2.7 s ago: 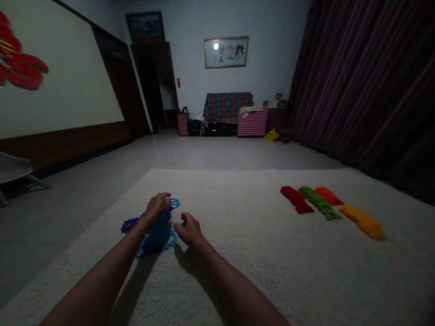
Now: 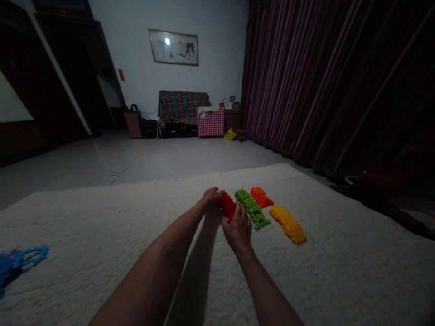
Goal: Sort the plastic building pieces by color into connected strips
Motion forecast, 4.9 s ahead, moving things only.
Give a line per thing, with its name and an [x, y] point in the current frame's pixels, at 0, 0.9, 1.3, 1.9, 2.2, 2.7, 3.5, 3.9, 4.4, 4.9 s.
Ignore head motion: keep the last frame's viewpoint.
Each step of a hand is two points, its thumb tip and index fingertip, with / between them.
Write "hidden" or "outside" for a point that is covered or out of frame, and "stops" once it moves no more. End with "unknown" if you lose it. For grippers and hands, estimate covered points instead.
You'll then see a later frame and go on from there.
red plastic building pieces: [228, 206] [214, 225] [161, 248] [12, 271] outside [24, 281] [2, 291] stops
left hand: [223, 192]/[221, 193] [215, 218]/[212, 209] [153, 241]/[157, 228] outside outside outside [121, 242]/[131, 233] [171, 233]/[176, 231] [230, 197]/[227, 193] [251, 194]/[244, 191]
right hand: [228, 217]/[237, 202] [215, 238]/[221, 218] [148, 269]/[164, 239] outside/[10, 270] outside outside [188, 250]/[181, 241] [249, 229]/[254, 215] [250, 220]/[259, 207] [250, 220]/[259, 206]

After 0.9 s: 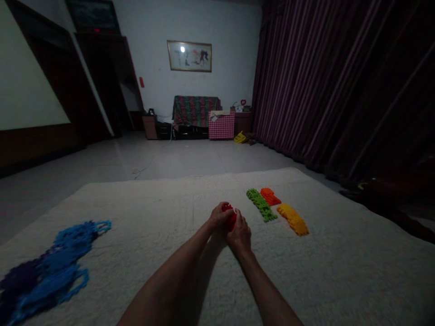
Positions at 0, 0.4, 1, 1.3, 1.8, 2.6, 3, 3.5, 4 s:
red plastic building pieces: [230, 216] [188, 230] [93, 234] [84, 255] [98, 243] [86, 247] stops
left hand: [231, 211]/[228, 204] [184, 223]/[186, 214] [84, 221]/[86, 213] [74, 224]/[74, 214] [76, 226]/[80, 217] [160, 223]/[166, 217] [196, 220]/[199, 219] [244, 195]/[240, 191] [262, 193]/[255, 191]
right hand: [232, 225]/[236, 210] [183, 242]/[193, 222] [66, 255]/[96, 232] [84, 257]/[92, 240] [130, 276]/[126, 272] [211, 232]/[206, 225] [260, 221]/[264, 210] [260, 214]/[269, 204] [261, 215]/[269, 203]

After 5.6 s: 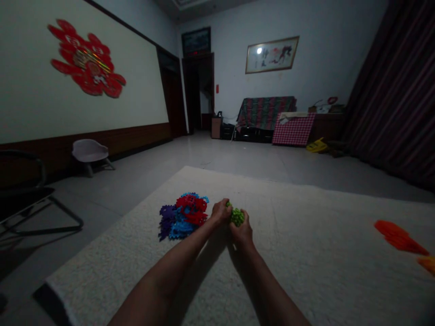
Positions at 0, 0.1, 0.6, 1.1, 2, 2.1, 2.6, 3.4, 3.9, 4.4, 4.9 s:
green plastic building pieces: [237, 216] [224, 209] [199, 204] [191, 206] [179, 218] stops
yellow plastic building pieces: [428, 264] [428, 264] [428, 264] [428, 264] [428, 264] [428, 264] outside outside outside [407, 270] [304, 243]
left hand: [230, 207]/[229, 200] [218, 199]/[219, 193] [200, 186]/[200, 182] [190, 184]/[191, 183] [257, 218]/[260, 216] [267, 224]/[269, 221] [272, 229]/[274, 228] [422, 259]/[424, 255] outside/[433, 261] [398, 258]/[392, 248] [305, 239]/[296, 228]
right hand: [232, 222]/[239, 210] [221, 215]/[227, 205] [195, 212]/[198, 197] [188, 209]/[193, 197] [327, 244]/[324, 231] [369, 258]/[370, 245] outside outside outside [420, 281]/[416, 264] [301, 250]/[308, 238]

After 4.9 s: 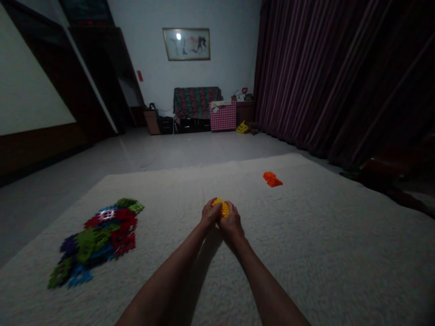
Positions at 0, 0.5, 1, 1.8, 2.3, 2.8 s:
yellow plastic building pieces: [222, 207] [171, 219] [124, 207] [115, 218] [135, 219] [124, 222]
left hand: [221, 204]/[217, 198] [169, 216]/[168, 209] [114, 206]/[112, 199] [101, 212]/[100, 205] [124, 208]/[129, 201] [179, 208]/[182, 204]
right hand: [219, 213]/[224, 202] [169, 225]/[173, 211] [126, 214]/[137, 203] [123, 222]/[119, 209] [146, 217]/[143, 207] [219, 205]/[214, 202]

